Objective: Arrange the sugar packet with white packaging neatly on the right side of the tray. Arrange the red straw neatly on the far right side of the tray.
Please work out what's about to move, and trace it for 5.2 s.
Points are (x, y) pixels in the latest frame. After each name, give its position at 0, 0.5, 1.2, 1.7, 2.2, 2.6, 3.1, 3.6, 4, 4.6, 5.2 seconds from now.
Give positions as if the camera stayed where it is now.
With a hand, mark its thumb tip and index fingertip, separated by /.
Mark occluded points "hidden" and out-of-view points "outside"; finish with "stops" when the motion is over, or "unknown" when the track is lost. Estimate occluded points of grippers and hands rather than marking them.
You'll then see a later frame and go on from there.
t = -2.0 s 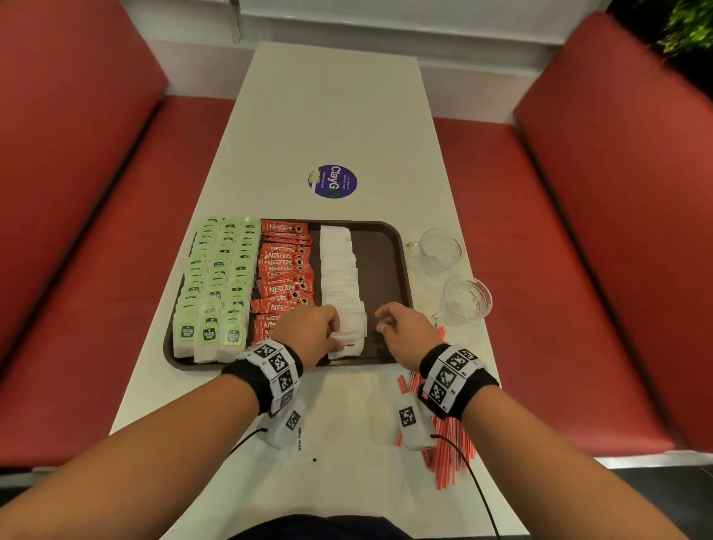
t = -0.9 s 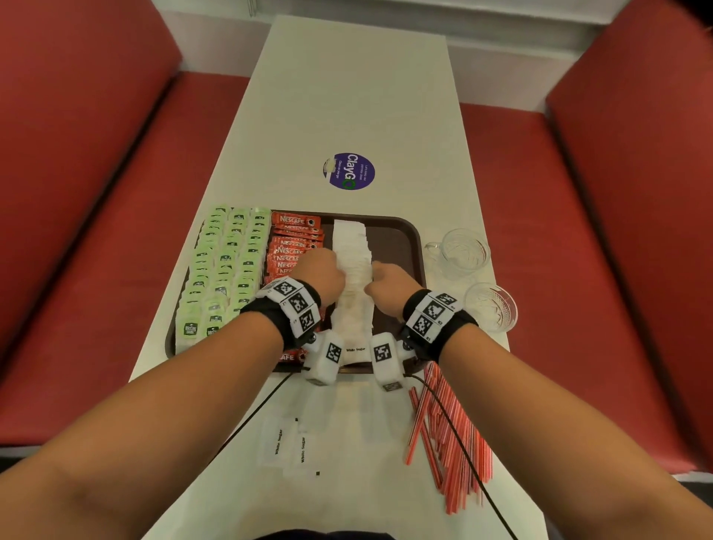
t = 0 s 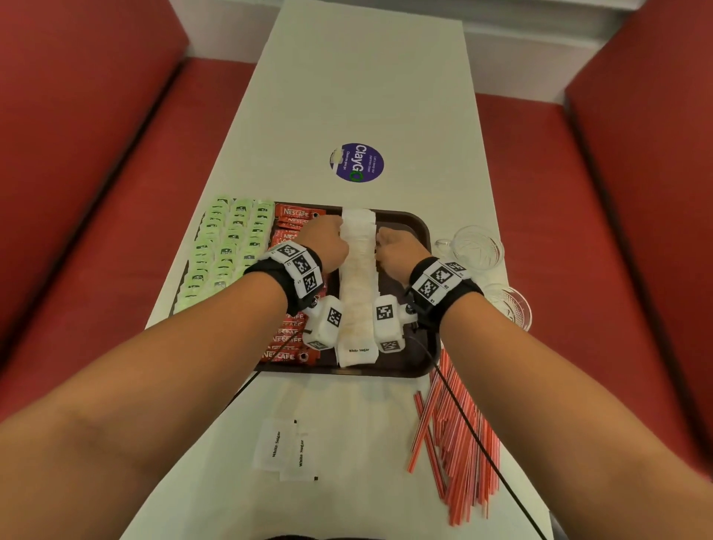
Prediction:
white sugar packet: (273, 445) (273, 445) (273, 445) (275, 441) (309, 358) (362, 358) (360, 364) hidden hidden hidden hidden
white sugar packet: (300, 457) (300, 457) (300, 457) (307, 444) (333, 426) (378, 396) (372, 345) (362, 352) (357, 352) hidden hidden
bundle of red straws: (461, 439) (461, 439) (461, 439) (461, 439) (461, 439) (461, 439) (461, 439) (461, 439) (461, 439) (507, 496) (497, 503)
left hand: (338, 244)/(344, 243) (351, 360)/(337, 310) (297, 382)/(303, 364) (273, 461)/(277, 418) (307, 352)/(316, 344) (359, 349)/(358, 341) (373, 342)/(373, 333) (356, 353)/(338, 323) (354, 356)/(330, 330) (447, 382)/(468, 375) (459, 406)/(493, 406)
right hand: (375, 256)/(368, 256) (364, 343)/(379, 336) (322, 394)/(336, 368) (303, 453)/(297, 405) (335, 423)/(337, 412) (383, 381)/(391, 385) (389, 339)/(394, 347) (390, 344)/(379, 339) (374, 349)/(374, 344) (489, 417)/(506, 411) (441, 459)/(497, 429)

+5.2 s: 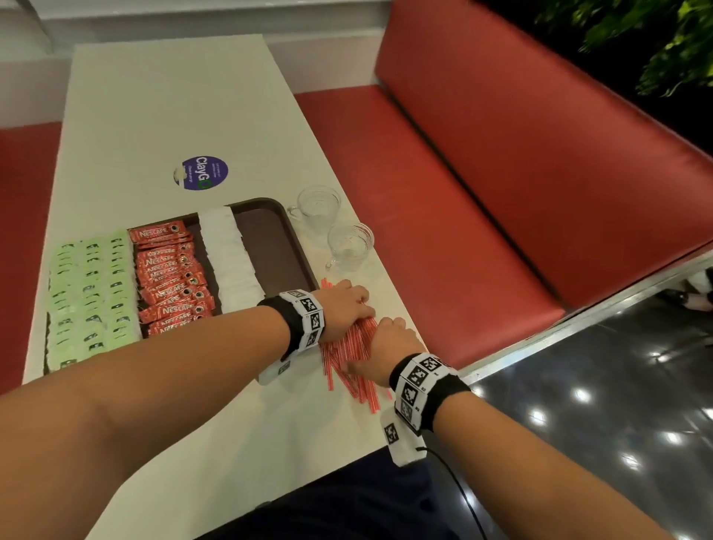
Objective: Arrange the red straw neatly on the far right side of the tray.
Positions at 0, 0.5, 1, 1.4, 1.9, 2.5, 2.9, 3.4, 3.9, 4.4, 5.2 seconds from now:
bundle of red straws: (351, 347) (354, 352) (307, 360) (291, 356) (268, 334) (246, 314) (239, 286) (228, 281) (219, 277) (209, 263) (228, 269)
bundle of red straws: (350, 370) (349, 360) (311, 369) (274, 381) stops
left hand: (347, 324)/(374, 313) (346, 352)/(348, 331) (311, 365)/(291, 358) (296, 358)/(289, 346) (282, 334)/(271, 333) (262, 321)/(250, 321) (246, 293)/(237, 293) (261, 295)/(232, 266) (259, 294)/(230, 253) (190, 241)/(208, 267) (177, 269)/(184, 271)
right hand: (344, 366)/(382, 328) (369, 367)/(376, 343) (317, 364)/(322, 358) (306, 355)/(308, 355) (280, 332)/(282, 330) (262, 327)/(279, 316) (252, 242)/(267, 265) (244, 261)/(268, 282) (230, 259)/(254, 281) (240, 248)/(254, 267) (257, 252)/(279, 274)

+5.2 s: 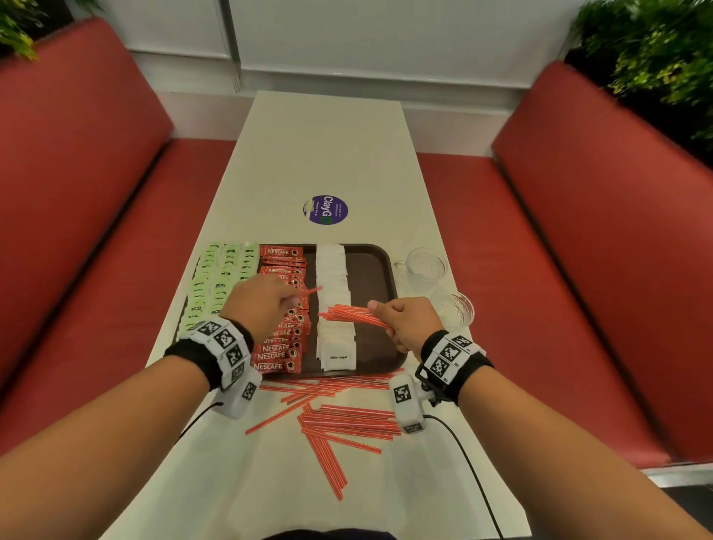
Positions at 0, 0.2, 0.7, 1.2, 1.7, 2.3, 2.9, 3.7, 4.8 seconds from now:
bundle of red straws: (355, 315) (350, 311) (362, 316) (364, 311) (349, 290) (364, 284) (361, 304) (354, 320) (369, 279)
left hand: (299, 294)/(301, 296) (326, 291)/(334, 290) (352, 309)/(362, 306) (359, 308)/(361, 301) (339, 262)/(344, 266) (354, 254)/(339, 292) (371, 312)/(344, 309) (367, 328)/(348, 325) (378, 295)/(356, 284)
right hand: (370, 300)/(381, 325) (363, 291)/(372, 322) (362, 289)/(366, 320) (360, 285)/(364, 314) (363, 276)/(363, 296) (370, 250)/(377, 259) (370, 278)/(384, 304) (361, 276)/(370, 299) (391, 326)/(389, 325)

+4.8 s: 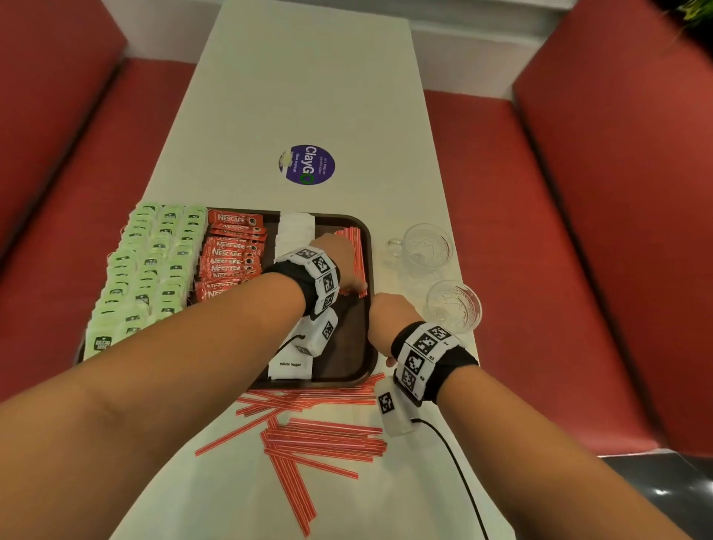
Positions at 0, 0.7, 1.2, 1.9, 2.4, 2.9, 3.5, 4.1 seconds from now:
bundle of red straws: (315, 440) (315, 440) (302, 434) (305, 438) (307, 434) (311, 418) (310, 419) (305, 416)
left hand: (365, 282)/(339, 266) (317, 305)/(322, 295) (251, 453)/(269, 390) (276, 436)/(292, 432) (294, 464)/(299, 404) (301, 423)/(292, 410) (308, 424)/(296, 408) (297, 416)/(300, 396)
right hand: (379, 324)/(376, 320) (369, 343)/(371, 328) (312, 468)/(349, 396) (316, 464)/(323, 418) (320, 456)/(326, 423) (319, 427)/(329, 417) (333, 428)/(324, 412) (314, 412)/(312, 395)

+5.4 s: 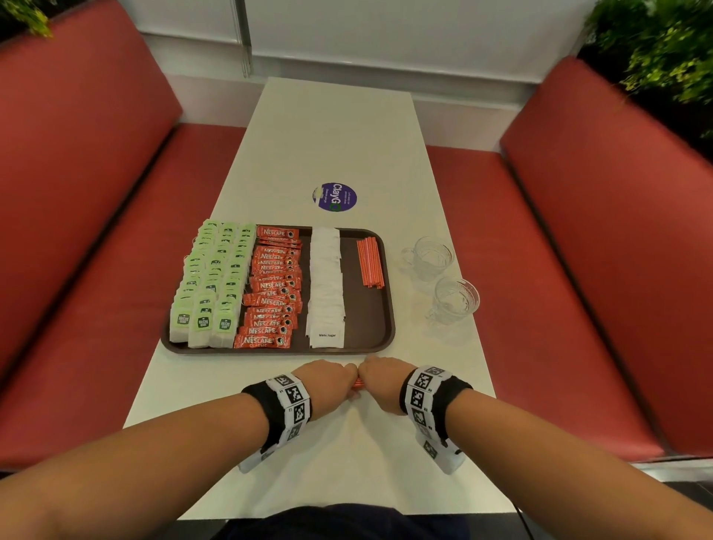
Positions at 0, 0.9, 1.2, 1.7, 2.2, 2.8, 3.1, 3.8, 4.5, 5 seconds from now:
bundle of red straws: (358, 384) (356, 377) (352, 362) (342, 319) (341, 323) (334, 321) (336, 317) (330, 316) (329, 331) (323, 297)
left hand: (358, 388)/(344, 377) (346, 372)/(343, 370) (352, 370)/(340, 366) (334, 328)/(319, 326) (341, 329)/(327, 321) (349, 346)/(338, 302) (350, 333)/(345, 302) (343, 332)/(343, 285) (359, 290)/(355, 286) (283, 242)/(288, 261)
right hand: (381, 388)/(371, 382) (370, 382)/(363, 378) (347, 365)/(352, 359) (355, 292)/(364, 299) (344, 301)/(348, 314) (332, 305)/(335, 322) (340, 303)/(345, 317) (328, 303)/(332, 321) (336, 319)/(344, 343) (350, 300)/(345, 320)

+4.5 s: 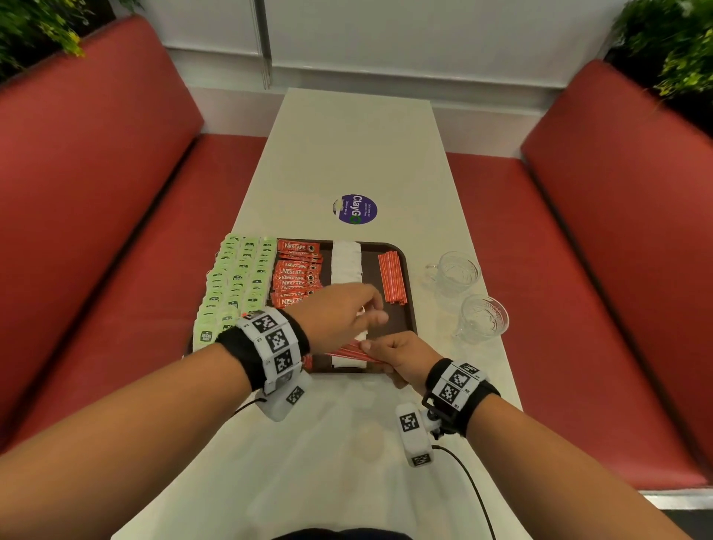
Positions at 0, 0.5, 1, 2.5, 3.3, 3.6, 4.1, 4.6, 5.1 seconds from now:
bundle of red straws: (353, 353) (348, 319) (344, 317) (366, 303) (377, 354) (390, 330) (401, 335) stops
left hand: (386, 313)/(381, 308) (309, 265)/(312, 282) (322, 277)/(322, 291) (361, 276)/(349, 300) (394, 359)/(370, 354) (394, 342)/(376, 343) (409, 327)/(392, 331) (405, 352)/(391, 326) (386, 282)/(379, 283)
right hand: (361, 341)/(369, 367) (376, 321)/(369, 341) (364, 314)/(364, 335) (375, 278)/(376, 270) (380, 320)/(397, 340) (421, 312)/(418, 314) (416, 339)/(416, 332) stops

